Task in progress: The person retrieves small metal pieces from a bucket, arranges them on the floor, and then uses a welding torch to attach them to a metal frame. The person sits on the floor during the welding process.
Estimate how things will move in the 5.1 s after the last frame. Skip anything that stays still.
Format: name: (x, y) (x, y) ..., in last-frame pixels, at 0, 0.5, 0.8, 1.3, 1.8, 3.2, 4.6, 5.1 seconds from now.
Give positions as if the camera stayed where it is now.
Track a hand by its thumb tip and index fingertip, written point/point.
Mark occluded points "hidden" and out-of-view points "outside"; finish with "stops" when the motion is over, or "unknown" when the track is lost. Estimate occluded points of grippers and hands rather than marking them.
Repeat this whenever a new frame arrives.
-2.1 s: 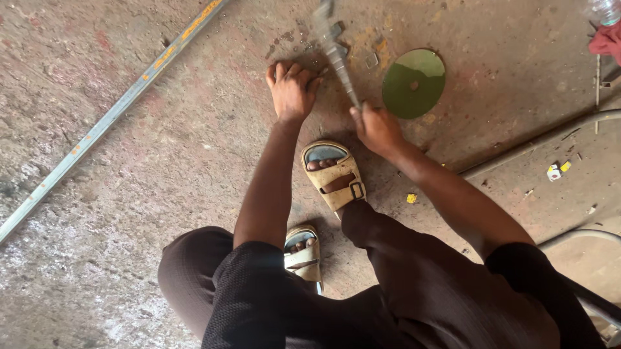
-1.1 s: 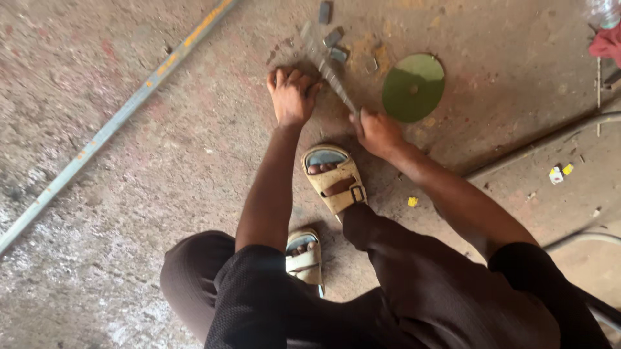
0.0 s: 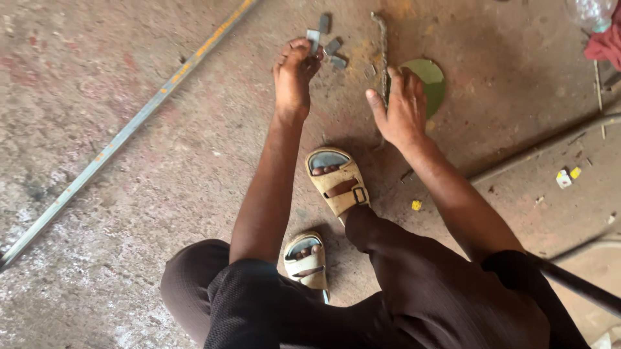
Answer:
small grey metal piece: (312, 40) (282, 45) (214, 149) hidden hidden outside outside hidden
left hand: (302, 47)/(308, 45) (277, 56)/(280, 54) (206, 162)/(214, 156) unknown
right hand: (369, 93)/(393, 65) (325, 58)/(337, 22) (401, 26)/outside unknown

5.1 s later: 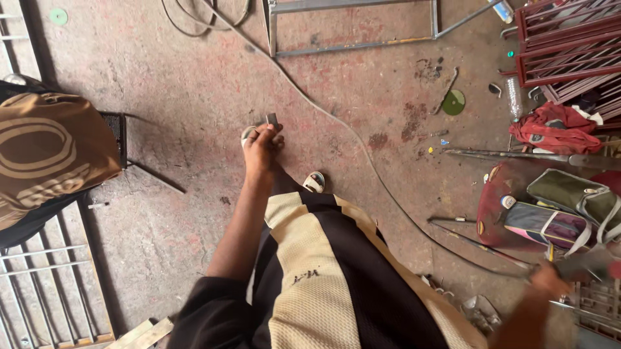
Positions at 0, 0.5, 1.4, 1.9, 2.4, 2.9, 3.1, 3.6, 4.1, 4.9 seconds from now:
small grey metal piece: (272, 120) (263, 60) (274, 6) (272, 4) (275, 3) (268, 6) stops
welding electrode holder with cable: (580, 262) (433, 92) (351, 40) (355, 33) (351, 36) (350, 36) (349, 37) (343, 32) (338, 26) outside
left hand: (270, 126)/(271, 125) (260, 60)/(260, 61) (274, 11)/(275, 13) (272, 9)/(272, 9) (272, 9)/(273, 9) (267, 11)/(268, 13) (266, 10)/(268, 14) (265, 8)/(267, 11) (260, 10)/(266, 13) (265, 11)/(269, 14)
right hand: (546, 247)/(564, 255) (417, 118)/(422, 113) (343, 56)/(344, 55) (348, 50)/(350, 49) (344, 54)/(346, 52) (344, 55)/(346, 53) (343, 56)/(345, 54) (337, 52)/(340, 48) (334, 46)/(338, 39) (325, 8)/(328, 9)

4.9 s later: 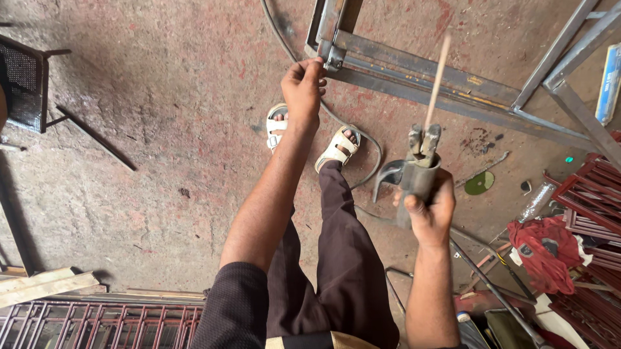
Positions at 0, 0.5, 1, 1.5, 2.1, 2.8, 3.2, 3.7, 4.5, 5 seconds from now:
small grey metal piece: (324, 50) (324, 51) (324, 56) (315, 60) (275, 102) (277, 102) (293, 92) (325, 53) stops
welding electrode holder with cable: (417, 179) (389, 161) (387, 165) (405, 162) (368, 155) (370, 154) (389, 154) stops
left hand: (317, 61)/(320, 66) (316, 58)/(318, 64) (315, 65)/(318, 69) (305, 70)/(309, 71) (270, 114)/(270, 115) (271, 112)/(273, 116) (285, 107)/(289, 106) (317, 61)/(319, 62) stops
right hand: (409, 196)/(413, 174) (394, 166)/(383, 160) (396, 166)/(381, 159) (414, 173)/(399, 156) (369, 163)/(368, 152) (370, 162)/(369, 150) (389, 161)/(382, 157) (397, 172)/(386, 164) stops

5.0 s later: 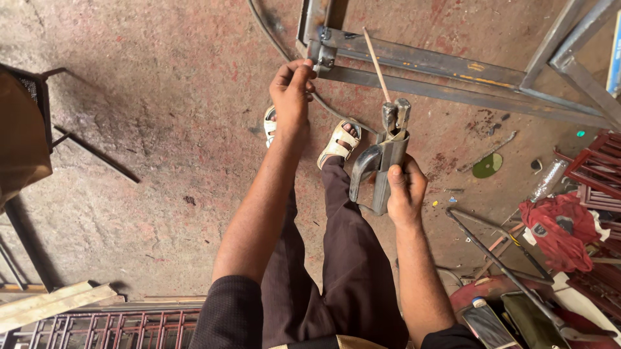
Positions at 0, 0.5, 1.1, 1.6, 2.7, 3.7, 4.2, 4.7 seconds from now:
small grey metal piece: (313, 52) (359, 87) (423, 37) (403, 36) (413, 29) hidden hidden (436, 89)
welding electrode holder with cable: (391, 157) (449, 130) (463, 44) (447, 38) (449, 51) (467, 183) (461, 303) (416, 156)
welded steel tube frame: (450, 65) (450, 65) (412, 58) (409, 59) (415, 48) (422, 63) (431, 61) (430, 58)
left hand: (306, 63)/(309, 65) (351, 94)/(348, 95) (417, 42)/(412, 38) (401, 34)/(387, 39) (409, 36)/(401, 35) (426, 98)/(431, 94) (427, 88)/(427, 84) (431, 87)/(430, 80)
right hand: (396, 171)/(385, 159) (444, 139)/(455, 128) (454, 52)/(516, 42) (442, 50)/(496, 38) (454, 67)/(507, 51) (468, 178)/(496, 185) (462, 302)/(491, 306) (413, 165)/(434, 161)

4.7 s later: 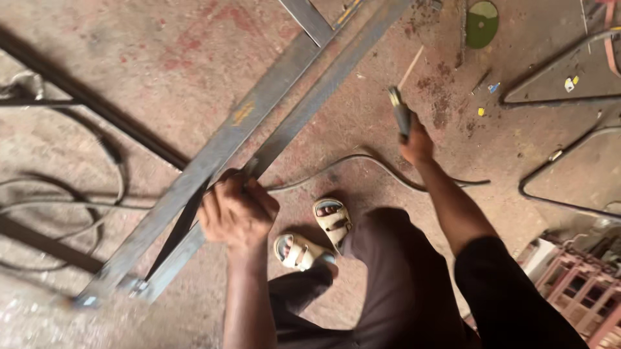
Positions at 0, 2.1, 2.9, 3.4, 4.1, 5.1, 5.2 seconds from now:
small grey metal piece: (249, 170) (182, 181) (199, 186) (203, 184) stops
welding electrode holder with cable: (401, 116) (380, 132) stops
welded steel tube frame: (233, 126) (234, 155) (226, 157) stops
left hand: (244, 174)/(229, 178) (189, 199)/(172, 187) (207, 202)/(193, 195) (210, 198)/(193, 193) (210, 195)/(191, 190) (210, 197)/(200, 196) (211, 197)/(199, 196)
right hand: (402, 134)/(415, 108) (280, 125)/(262, 113) (250, 103)/(246, 108) (256, 108)/(253, 116) (255, 107)/(245, 110) (257, 106)/(249, 112) (256, 106)/(251, 113)

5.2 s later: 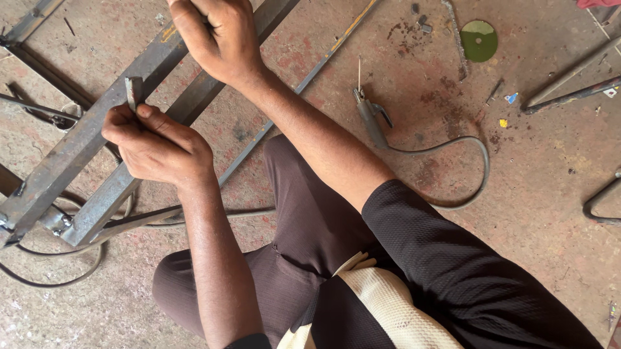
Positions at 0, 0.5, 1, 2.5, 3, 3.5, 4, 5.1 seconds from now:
right hand: (176, 1)/(181, 23) (174, 2)/(185, 26) (175, 5)/(190, 28) (177, 6)/(194, 34) outside/(188, 24) outside/(193, 24) outside/(196, 25) outside/(213, 23)

